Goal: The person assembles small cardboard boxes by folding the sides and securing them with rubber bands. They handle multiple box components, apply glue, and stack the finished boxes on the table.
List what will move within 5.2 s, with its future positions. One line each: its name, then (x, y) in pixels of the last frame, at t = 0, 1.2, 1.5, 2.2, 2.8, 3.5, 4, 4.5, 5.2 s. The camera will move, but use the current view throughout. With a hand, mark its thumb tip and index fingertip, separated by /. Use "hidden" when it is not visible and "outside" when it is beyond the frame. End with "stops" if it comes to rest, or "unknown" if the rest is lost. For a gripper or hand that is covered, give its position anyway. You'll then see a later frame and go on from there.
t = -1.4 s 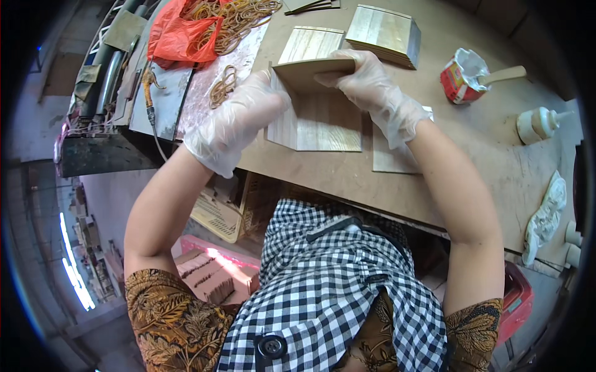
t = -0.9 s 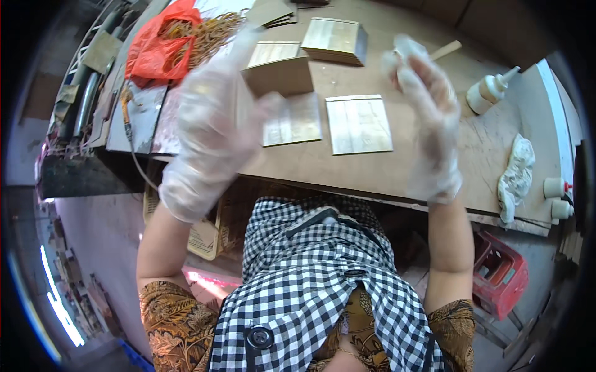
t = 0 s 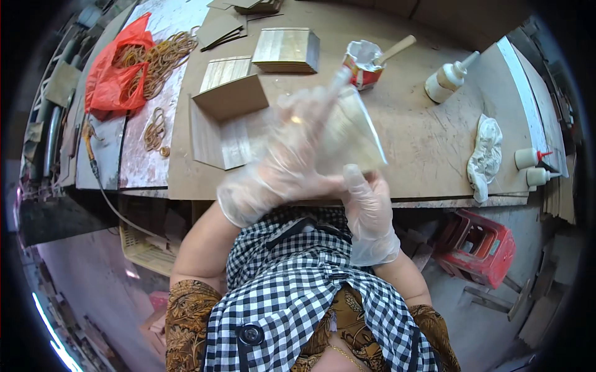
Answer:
small cardboard box with wood-grain lining: (231, 121) (254, 127) (261, 125) (263, 126) (262, 127) (224, 120) (224, 120) (215, 131) (229, 126)
wood-grain cardboard panel: (350, 135) (304, 115) (297, 114) (296, 115) (294, 115) (238, 106) hidden hidden hidden
wood-grain cardboard panel: (224, 73) (224, 73) (224, 73) (224, 73) (240, 76) (203, 52) (203, 74) (240, 111) (235, 114)
left hand: (347, 181)/(340, 78) (203, 117)/(214, 99) (198, 117)/(212, 99) (202, 115)/(210, 100) (212, 94)/(233, 49) (213, 109)/(162, 25) (219, 182)/(151, 43) (225, 190)/(186, 98) (237, 182)/(204, 99)
right hand: (347, 167)/(336, 157) (299, 143)/(300, 128) (293, 140)/(292, 127) (289, 145)/(292, 130) (319, 159)/(319, 128) (254, 156)/(293, 61) (198, 214)/(202, 18) (254, 164)/(215, 63) (256, 157)/(205, 78)

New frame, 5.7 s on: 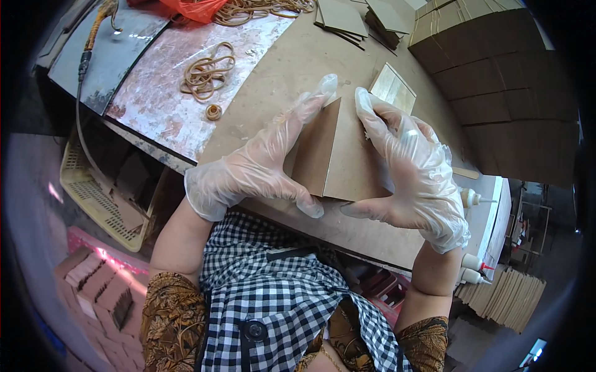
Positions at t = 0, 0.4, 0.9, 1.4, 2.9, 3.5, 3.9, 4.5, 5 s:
small cardboard box with wood-grain lining: (333, 156) (336, 155) (335, 154) (335, 156) (376, 170) (368, 166) (361, 165) (357, 162) (354, 168)
wood-grain cardboard panel: (354, 153) (354, 154) (353, 153) (353, 155) (364, 159) (356, 155) (349, 156) (346, 156) (345, 162)
left hand: (309, 211)/(325, 97) (311, 212)/(325, 97) (313, 208)/(324, 99) (314, 209)/(328, 100) (316, 216)/(395, 115) (324, 203)/(384, 111) (308, 209)/(357, 110) (317, 220)/(341, 101) (303, 211)/(360, 122)
right hand: (351, 218)/(365, 100) (357, 213)/(365, 99) (358, 207)/(362, 99) unknown

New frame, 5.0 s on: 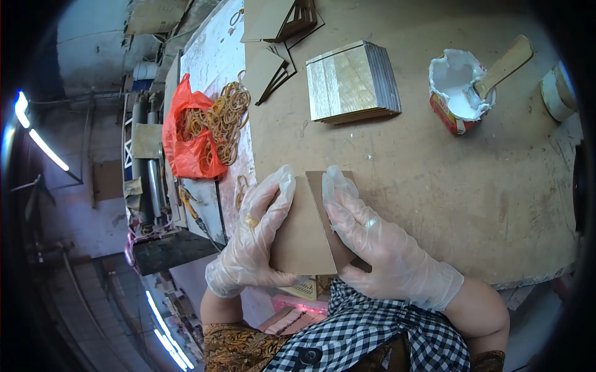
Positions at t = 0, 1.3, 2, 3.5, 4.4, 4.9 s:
small cardboard box with wood-grain lining: (312, 228) (311, 219) (319, 223) (354, 237) stops
wood-grain cardboard panel: (302, 228) (291, 227) (295, 234) (334, 250) stops
left hand: (299, 274)/(292, 186) (240, 228)/(253, 176) (241, 226)/(258, 180) (251, 254)/(259, 202) (250, 204)/(246, 198) (231, 198)/(233, 196)
right hand: (345, 265)/(326, 194) (296, 172)/(293, 134) (314, 210)/(313, 138) (485, 191)/(422, 116) (457, 224)/(450, 205) (455, 230)/(446, 209)

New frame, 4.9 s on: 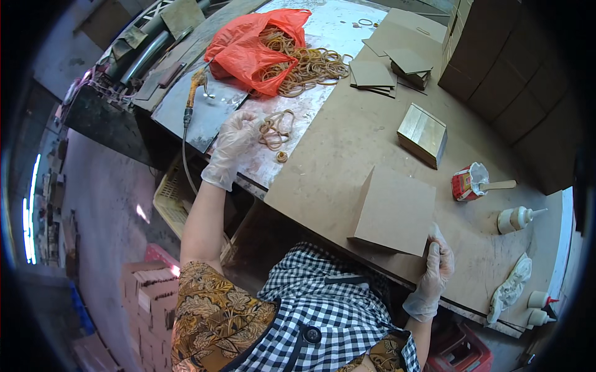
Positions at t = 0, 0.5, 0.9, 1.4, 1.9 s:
small bunch of tan rubber bands: (273, 129) (273, 125) (345, 193) (416, 225) (340, 76)
left hand: (259, 121)/(259, 121) (264, 114)/(266, 112) (331, 181)/(343, 166) (336, 296)/(370, 191) (294, 63)/(294, 43)
right hand: (434, 247)/(433, 233) (464, 252)/(466, 235) (349, 217)/(365, 177) (481, 205)/(496, 198) (395, 81)/(396, 60)

